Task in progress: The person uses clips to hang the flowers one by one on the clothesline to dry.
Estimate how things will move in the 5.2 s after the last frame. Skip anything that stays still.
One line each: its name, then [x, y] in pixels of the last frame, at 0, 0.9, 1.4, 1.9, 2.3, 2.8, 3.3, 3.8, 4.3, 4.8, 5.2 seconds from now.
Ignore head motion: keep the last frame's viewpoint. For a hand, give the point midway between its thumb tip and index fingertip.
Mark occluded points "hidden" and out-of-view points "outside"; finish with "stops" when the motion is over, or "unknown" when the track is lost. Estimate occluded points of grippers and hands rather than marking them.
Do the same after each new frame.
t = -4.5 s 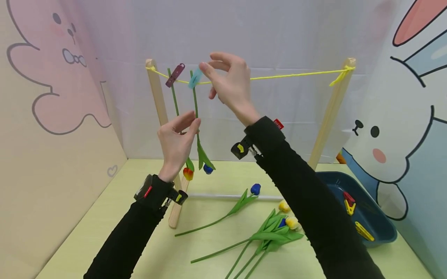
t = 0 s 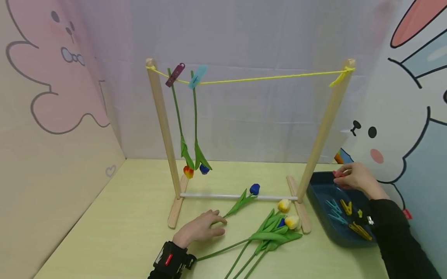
red clip: [339, 174] [325, 172] [318, 178] [309, 188] [307, 190] [302, 190] [308, 188] [308, 183] [312, 182] [300, 176] [299, 176]
blue tulip: [226, 215] [226, 215] [226, 215] [226, 215] [226, 215] [224, 214] [224, 215] [223, 206] [224, 195] [225, 190] [224, 189]
right hand: [335, 180] [324, 169] [323, 168] [309, 175] [308, 174] [306, 175] [308, 176] [312, 172] [312, 170] [301, 165] [301, 167]

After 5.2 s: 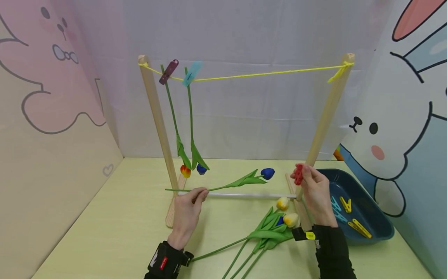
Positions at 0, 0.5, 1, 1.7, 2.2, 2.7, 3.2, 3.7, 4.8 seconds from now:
red clip: [298, 174] [299, 174] [295, 174] [293, 169] [287, 165] [282, 152] [273, 135] [263, 120] [238, 81]
blue tulip: [222, 188] [211, 186] [207, 184] [206, 174] [211, 168] [214, 160] [215, 152] [216, 142] [214, 127]
left hand: [207, 192] [206, 188] [203, 186] [205, 175] [211, 167] [214, 158] [216, 149] [216, 139] [215, 125]
right hand: [299, 166] [301, 166] [297, 167] [295, 162] [290, 158] [284, 145] [275, 130] [265, 114] [242, 68]

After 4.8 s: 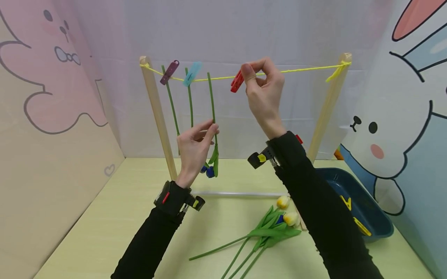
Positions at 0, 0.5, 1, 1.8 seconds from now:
red clip: [237, 81] [227, 71] [223, 69] hidden
right hand: [241, 68] [231, 55] [226, 53] unknown

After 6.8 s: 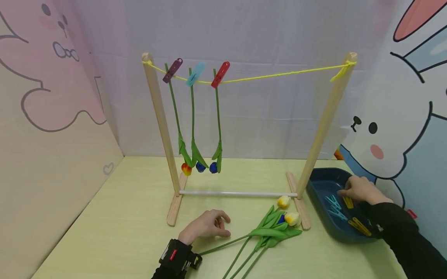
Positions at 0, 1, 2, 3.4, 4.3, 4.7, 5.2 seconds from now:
yellow clip: [348, 201] [326, 174] [311, 171] [306, 173] [321, 171] stops
yellow-white tulip: [249, 235] [249, 235] [249, 235] [248, 231] [245, 198] [245, 191] [242, 185]
left hand: [229, 229] [230, 230] [233, 240] [231, 241] [230, 209] [227, 199] [219, 191]
right hand: [341, 193] [325, 160] [312, 163] [306, 164] [323, 162] stops

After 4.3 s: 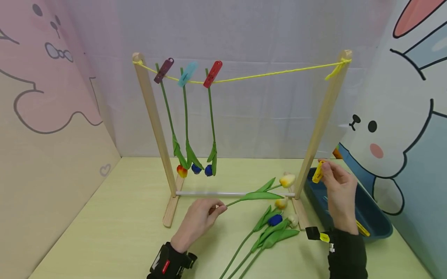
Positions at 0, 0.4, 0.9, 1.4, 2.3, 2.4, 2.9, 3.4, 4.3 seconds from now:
yellow clip: [318, 172] [319, 172] [319, 172] [318, 172] [317, 172] [317, 172] [315, 172] [310, 169] [282, 116]
yellow-white tulip: [242, 199] [241, 192] [238, 186] [235, 191] [214, 194] [212, 193] [209, 193] [207, 192] [228, 158]
left hand: [226, 211] [222, 200] [214, 192] [211, 191] [199, 184] [197, 183] [193, 184] [198, 181] [228, 148]
right hand: [320, 162] [322, 162] [321, 162] [321, 162] [320, 162] [319, 162] [317, 162] [313, 163] [285, 112]

